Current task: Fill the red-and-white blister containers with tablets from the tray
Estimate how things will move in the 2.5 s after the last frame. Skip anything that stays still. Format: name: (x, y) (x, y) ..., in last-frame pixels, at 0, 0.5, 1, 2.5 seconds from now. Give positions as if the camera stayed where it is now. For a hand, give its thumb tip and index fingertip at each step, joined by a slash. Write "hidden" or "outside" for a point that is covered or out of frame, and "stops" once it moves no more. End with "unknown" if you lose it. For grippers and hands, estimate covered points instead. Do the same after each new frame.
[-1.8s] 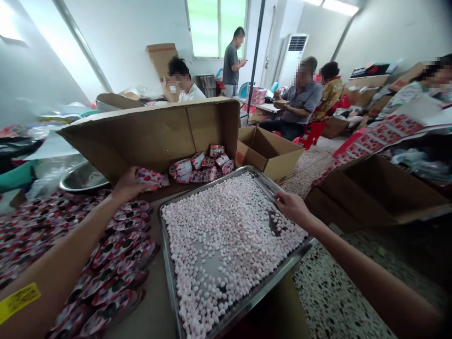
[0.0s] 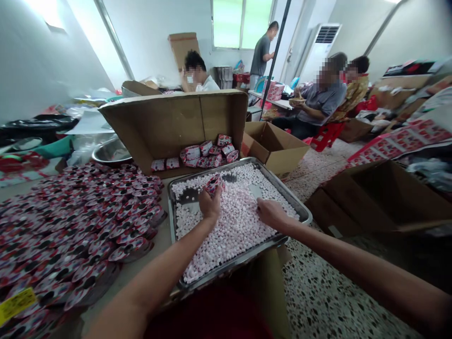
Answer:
narrow metal scoop: (254, 201) (237, 190) (217, 190) (238, 188)
red-and-white blister container: (213, 185) (202, 180) (201, 190) (210, 177)
left hand: (220, 188)/(214, 187) (207, 184)/(202, 179) (205, 194)/(203, 188) (214, 182)/(211, 174)
right hand: (261, 210)/(259, 208) (243, 201)/(244, 196) (231, 195)/(229, 190) (249, 200)/(248, 195)

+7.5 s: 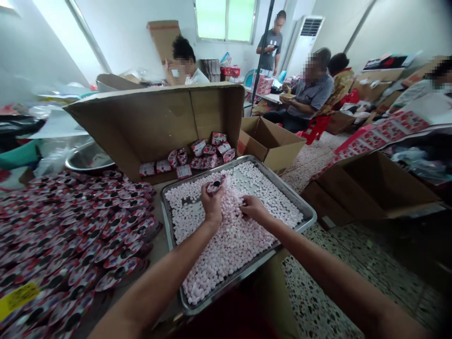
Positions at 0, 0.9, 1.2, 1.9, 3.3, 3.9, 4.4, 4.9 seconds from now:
narrow metal scoop: (239, 201) (224, 190) (232, 186) (250, 193) (246, 180) (245, 183) (250, 181) (235, 172)
red-and-white blister container: (215, 186) (206, 193) (206, 191) (217, 178) (166, 240) (141, 252) (151, 246) (151, 246)
red-and-white blister container: (172, 158) (172, 158) (172, 158) (172, 158) (172, 158) (172, 158) (171, 158) (186, 179)
left hand: (219, 185)/(212, 182) (212, 197)/(207, 189) (212, 196)/(205, 189) (223, 183)/(217, 176) (171, 250)/(159, 240) (157, 234)/(148, 229) (173, 154)/(167, 150) (193, 183)/(184, 177)
right hand: (241, 210)/(240, 208) (231, 191)/(231, 188) (247, 190)/(244, 188) (257, 200)/(255, 197) (249, 190)/(251, 187) (250, 192)/(251, 190) (255, 191)/(255, 187) (246, 178)/(243, 180)

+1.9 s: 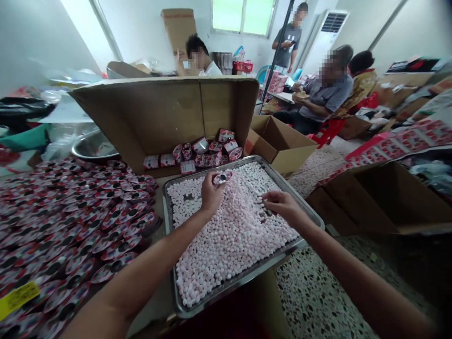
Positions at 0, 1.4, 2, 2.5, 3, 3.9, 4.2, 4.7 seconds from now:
narrow metal scoop: (254, 197) (251, 182) (250, 185) (255, 183) (240, 173) (245, 205) (249, 199) (231, 196)
red-and-white blister container: (221, 178) (163, 241) (138, 250) (148, 244) stops
red-and-white blister container: (177, 153) (177, 153) (177, 153) (175, 154) (189, 176) (230, 183) (210, 179) (217, 188)
left hand: (227, 184)/(221, 176) (168, 252)/(157, 240) (156, 233)/(146, 228) (178, 150)/(172, 145) (196, 182)/(188, 174) (235, 189)/(226, 184) (218, 186)/(212, 178) (217, 195)/(218, 186)
right hand: (262, 205)/(260, 201) (254, 194)/(256, 191) (255, 196)/(256, 193) (259, 195)/(260, 190) (251, 181)/(247, 182) (250, 217)/(248, 215) (252, 215)/(251, 209) (249, 206)/(244, 200)

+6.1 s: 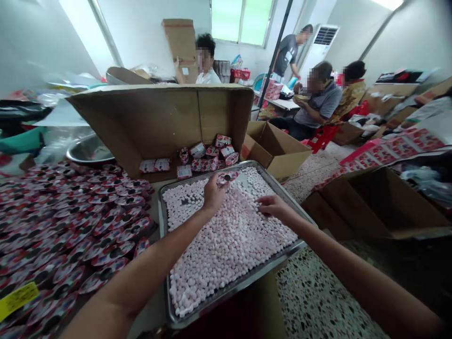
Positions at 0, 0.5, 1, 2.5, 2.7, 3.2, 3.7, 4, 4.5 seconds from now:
narrow metal scoop: (249, 197) (237, 204) (257, 199) (263, 184) (260, 183) (253, 185) (241, 193) (253, 198) (243, 212)
red-and-white blister container: (226, 178) (218, 196) (217, 197) (109, 254) (129, 279) stops
red-and-white blister container: (184, 171) (184, 171) (184, 171) (184, 171) (182, 172) (163, 175) (186, 200) (190, 220) (223, 190)
left hand: (230, 185)/(226, 175) (219, 203)/(220, 193) (223, 207)/(219, 197) (131, 233)/(124, 229) (193, 170)/(182, 158) (159, 162)/(165, 165) (200, 208)/(185, 195) (202, 228)/(187, 223) (230, 194)/(219, 190)
right hand: (256, 209)/(254, 204) (248, 212)/(245, 206) (267, 203)/(262, 200) (263, 193)/(266, 189) (260, 190)/(263, 188) (254, 193)/(254, 190) (256, 203)/(251, 203) (270, 211)/(265, 210) (244, 222)/(244, 219)

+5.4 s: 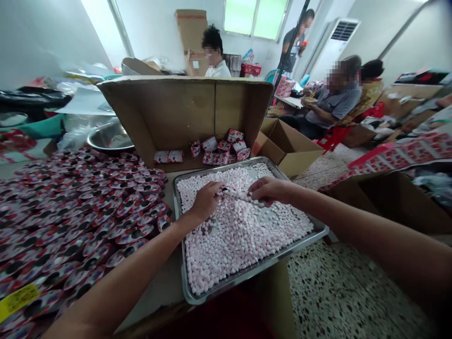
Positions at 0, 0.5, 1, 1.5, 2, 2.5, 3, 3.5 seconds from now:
narrow metal scoop: (243, 198) (250, 194) (255, 178) (258, 198) (244, 198) (244, 196) (267, 178) (269, 172)
red-and-white blister container: (221, 191) (223, 190) (222, 179) (229, 177) (221, 192) (221, 194) (217, 192) (218, 191)
left hand: (219, 196)/(226, 186) (226, 197)/(225, 187) (226, 184)/(220, 176) (231, 183)/(228, 173) (224, 199)/(226, 188) (223, 201)/(224, 191) (226, 198)/(219, 188) (227, 198)/(219, 187)
right hand: (251, 202)/(251, 200) (264, 198)/(260, 197) (263, 190)/(259, 188) (262, 209)/(259, 202) (256, 205)/(252, 200) (258, 201)/(253, 199) (271, 186)/(273, 183) (270, 180)/(270, 176)

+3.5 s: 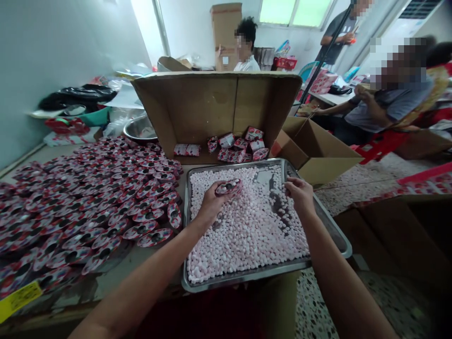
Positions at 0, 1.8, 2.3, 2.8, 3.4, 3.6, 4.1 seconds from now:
narrow metal scoop: (285, 175) (276, 179) (285, 183) (274, 175) (258, 193) (272, 193) (265, 204)
red-and-white blister container: (227, 187) (135, 257) (132, 254) stops
red-and-white blister container: (193, 150) (193, 150) (193, 150) (194, 150) (195, 150) (201, 143) (246, 190)
left hand: (234, 196)/(229, 184) (121, 281)/(115, 263) unknown
right hand: (285, 184)/(286, 180) (278, 188)/(280, 186) (285, 188)/(288, 186) (277, 185)/(277, 182) (264, 206)/(261, 205) (286, 210)/(281, 209) (270, 221)/(267, 217)

